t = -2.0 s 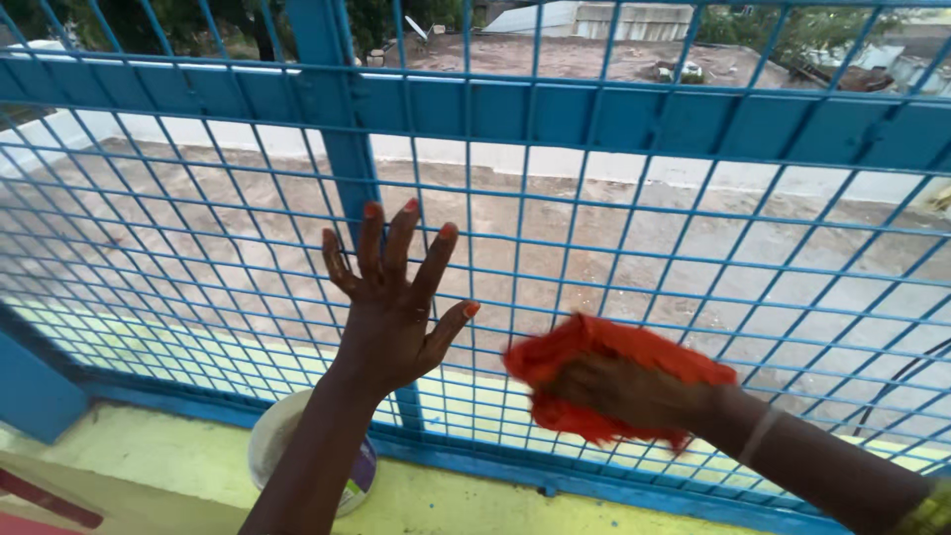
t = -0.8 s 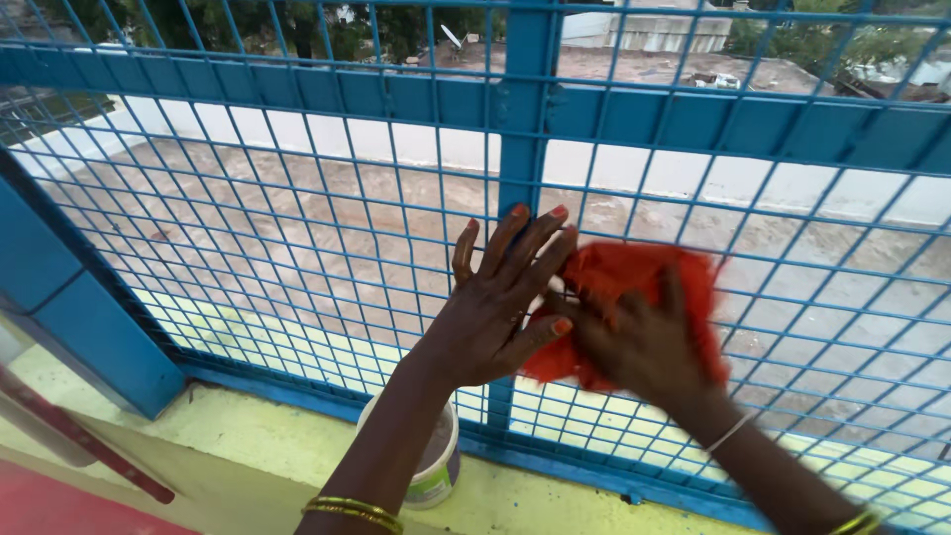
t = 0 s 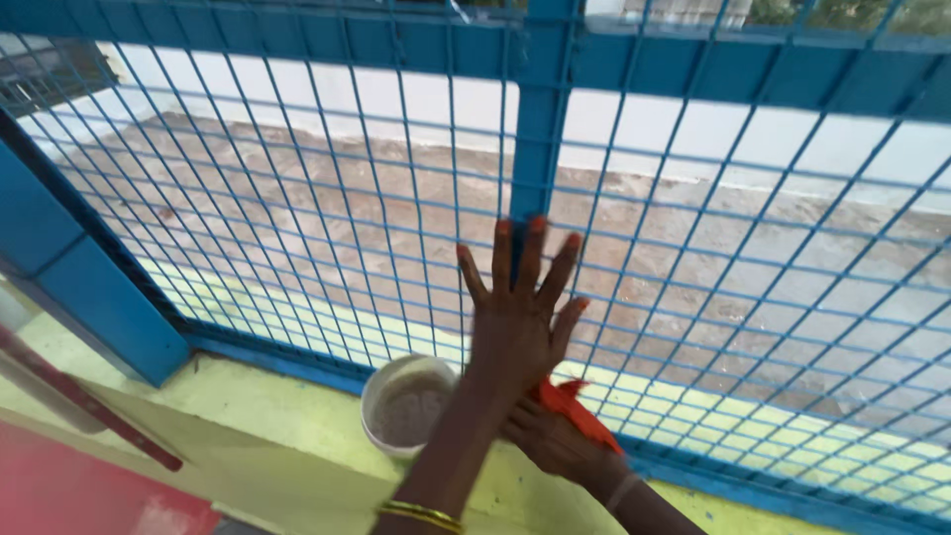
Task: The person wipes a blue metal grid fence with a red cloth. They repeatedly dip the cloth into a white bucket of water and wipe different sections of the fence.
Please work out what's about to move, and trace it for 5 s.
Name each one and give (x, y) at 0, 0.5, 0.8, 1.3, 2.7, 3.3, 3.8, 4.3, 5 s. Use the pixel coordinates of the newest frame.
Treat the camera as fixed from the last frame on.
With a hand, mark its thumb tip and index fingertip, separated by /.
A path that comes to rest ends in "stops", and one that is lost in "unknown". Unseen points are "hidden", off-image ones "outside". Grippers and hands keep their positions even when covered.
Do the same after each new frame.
red cloth: (572, 412) (660, 459) (573, 449) (637, 464) (660, 332) (580, 436) (851, 511) (703, 493) (769, 455)
left hand: (588, 308)/(576, 248) (599, 374)/(578, 319) (599, 377)/(576, 320) (611, 381)/(577, 327) (587, 466)/(521, 416) (558, 466)/(514, 429) (628, 475)/(608, 423) (637, 485)/(612, 418) (630, 496)/(644, 437)
right hand: (528, 453)/(497, 428) (617, 495)/(582, 463) (515, 464)/(502, 445) (598, 488)/(574, 459) (641, 349)/(637, 335) (560, 441)/(535, 407) (635, 489)/(616, 450) (726, 502)/(719, 486) (731, 455)/(721, 439)

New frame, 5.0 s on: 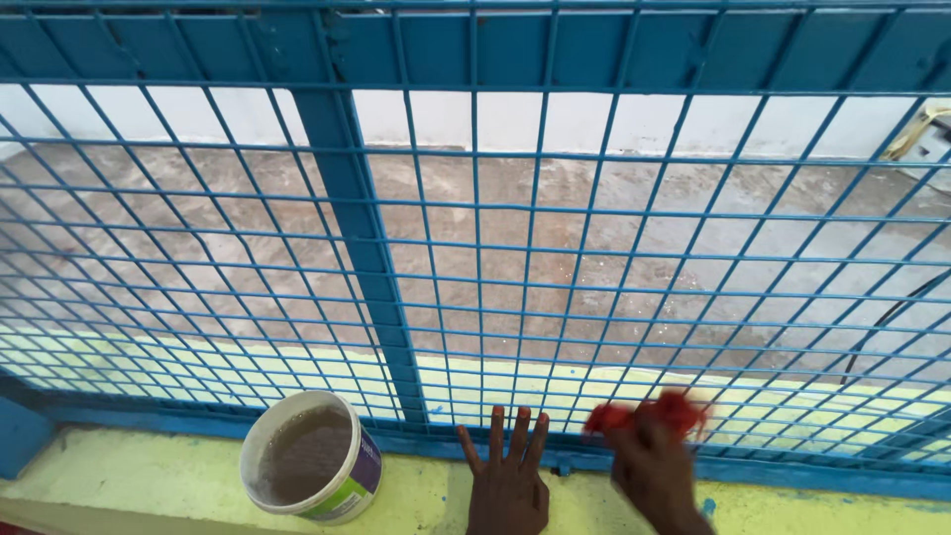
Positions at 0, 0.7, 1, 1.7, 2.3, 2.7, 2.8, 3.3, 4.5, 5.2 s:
red cloth: (651, 418) (764, 333) (721, 461) (784, 454) outside (896, 435) outside (871, 455) (758, 467) (760, 472)
left hand: (538, 479)/(542, 418) (686, 311)/(704, 262) (763, 297)/(796, 237) (727, 291)/(758, 233) (706, 296)/(736, 242) (714, 295)/(740, 242) (714, 294)/(739, 242) (724, 294)/(746, 241) (694, 409)/(692, 358) (650, 466)/(638, 409)
right hand: (620, 423)/(607, 410) (720, 354)/(709, 346) (686, 454)/(676, 453) (727, 433)/(722, 428) (872, 408)/(887, 391) outside outside (883, 464)/(885, 433) (735, 465)/(713, 459) (715, 463)/(705, 448)

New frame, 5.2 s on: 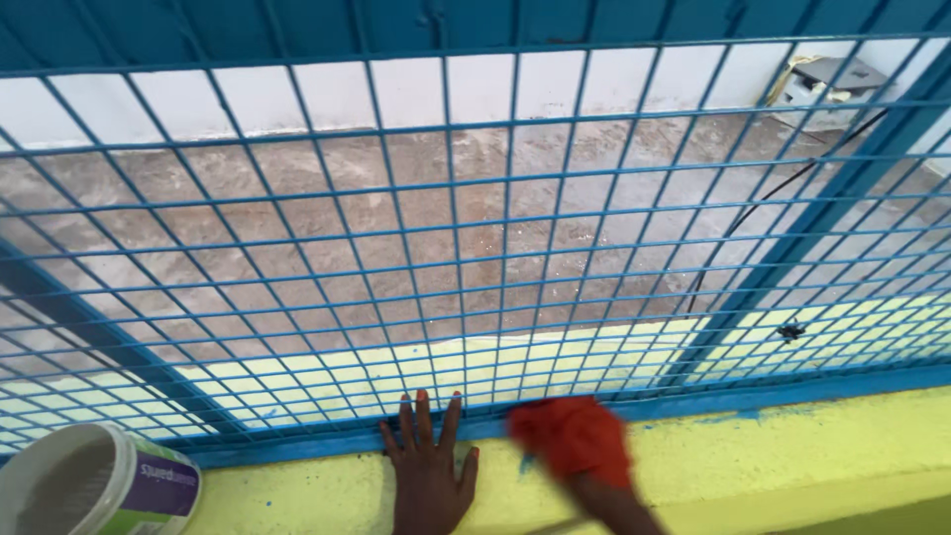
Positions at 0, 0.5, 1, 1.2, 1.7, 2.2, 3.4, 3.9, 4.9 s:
red cloth: (572, 438) (655, 433) (820, 416) (671, 429) (784, 423) (849, 242) (791, 445) (668, 424) (749, 430)
left hand: (474, 451)/(454, 397) (590, 462)/(573, 404) (616, 453)/(593, 399) (626, 454)/(596, 396) (614, 456)/(587, 396) (623, 460)/(598, 402) (612, 457)/(594, 400) (641, 475)/(622, 420) (681, 455)/(662, 411)
right hand: (531, 438)/(528, 423) (639, 419)/(640, 417) (774, 392)/(780, 401) (663, 425)/(660, 420) (738, 419)/(740, 425) (780, 277)/(791, 271) (732, 400)/(708, 414) (680, 401)/(645, 400) (707, 442)/(696, 416)

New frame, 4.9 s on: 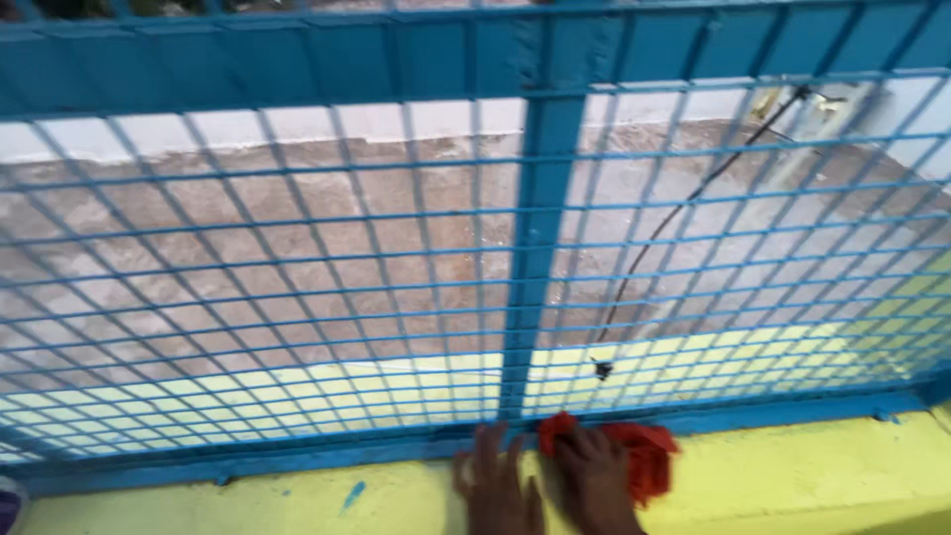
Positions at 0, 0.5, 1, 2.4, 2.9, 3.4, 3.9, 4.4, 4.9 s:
red cloth: (617, 450) (723, 421) (733, 429) (854, 418) (827, 426) (760, 424) (591, 433) (472, 441) (392, 455)
left hand: (534, 476)/(514, 431) (598, 480)/(573, 427) (695, 510)/(673, 439) (723, 485)/(727, 444) (752, 521)/(720, 434) (484, 474)/(493, 442) (473, 488)/(484, 450) (431, 500)/(431, 445) (329, 523)/(319, 457)
right hand: (576, 462)/(568, 436) (713, 448)/(693, 426) (761, 459)/(742, 431) (838, 445)/(839, 429) (761, 441)/(766, 427) (715, 439)/(722, 415) (583, 466)/(580, 437) (467, 472)/(460, 444) (380, 487)/(371, 460)

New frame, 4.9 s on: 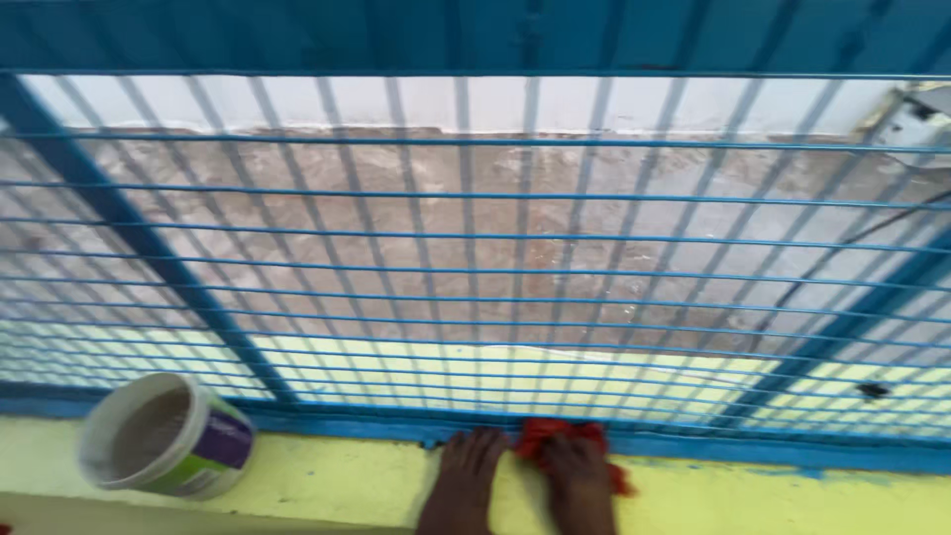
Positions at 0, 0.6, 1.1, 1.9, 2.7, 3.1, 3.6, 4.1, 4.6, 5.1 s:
red cloth: (568, 444) (608, 445) (591, 456) (450, 440) (357, 424) (407, 447) (166, 440) (136, 393) (132, 365) (127, 335)
left hand: (505, 500)/(500, 435) (516, 501)/(504, 428) outside/(509, 429) (349, 477)/(312, 415) (346, 478)/(290, 421) (354, 478)/(309, 411) (262, 517)/(260, 504) (113, 417)/(124, 390) (99, 403)/(113, 362) (139, 389)/(157, 342)
right hand: (555, 473)/(547, 446) (591, 473)/(583, 444) (576, 479)/(580, 447) (409, 447)/(406, 437) (337, 465)/(330, 444) (407, 436)/(404, 425) (184, 429)/(185, 418) (145, 378)/(156, 365) (182, 437)/(195, 430) (102, 302)/(95, 291)

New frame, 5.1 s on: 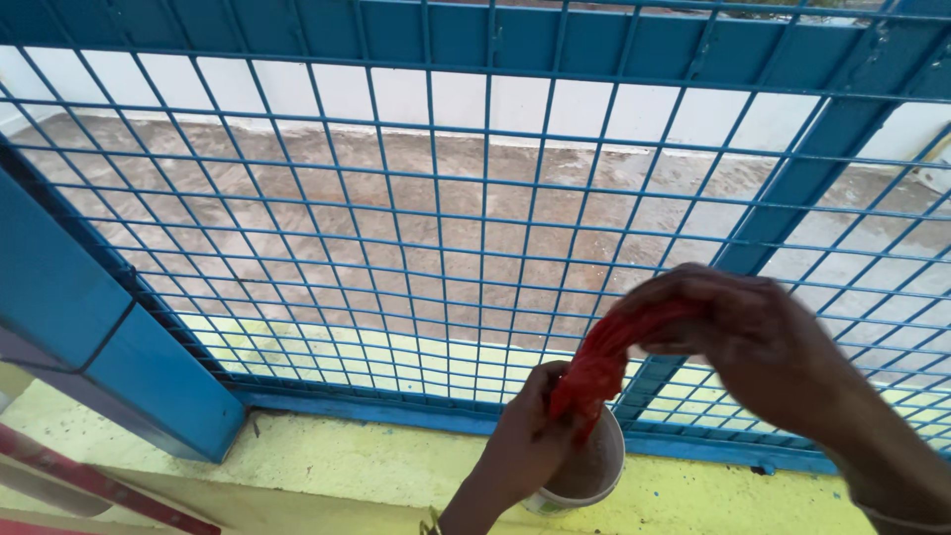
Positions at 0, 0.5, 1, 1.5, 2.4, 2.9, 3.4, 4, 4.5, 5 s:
red cloth: (602, 364) (577, 406) (593, 397) (578, 402) (616, 400) (588, 431) (606, 430) (632, 428) hidden hidden
left hand: (570, 419)/(569, 367) (551, 380)/(564, 347) (560, 440)/(562, 393) (593, 431)/(589, 407) (620, 428)/(625, 426) (587, 450)/(584, 430) (595, 455)/(574, 412) (605, 482)/(621, 460) (584, 470)/(582, 432) (601, 457)/(588, 419)
right hand: (657, 334)/(623, 320) (590, 489)/(575, 400) (597, 398)/(589, 359) (604, 394)/(602, 382) (631, 377)/(595, 341) (575, 395)/(549, 402) (573, 384)/(560, 380) (609, 360)/(562, 338) (569, 375)/(560, 389) (567, 373)/(564, 388)

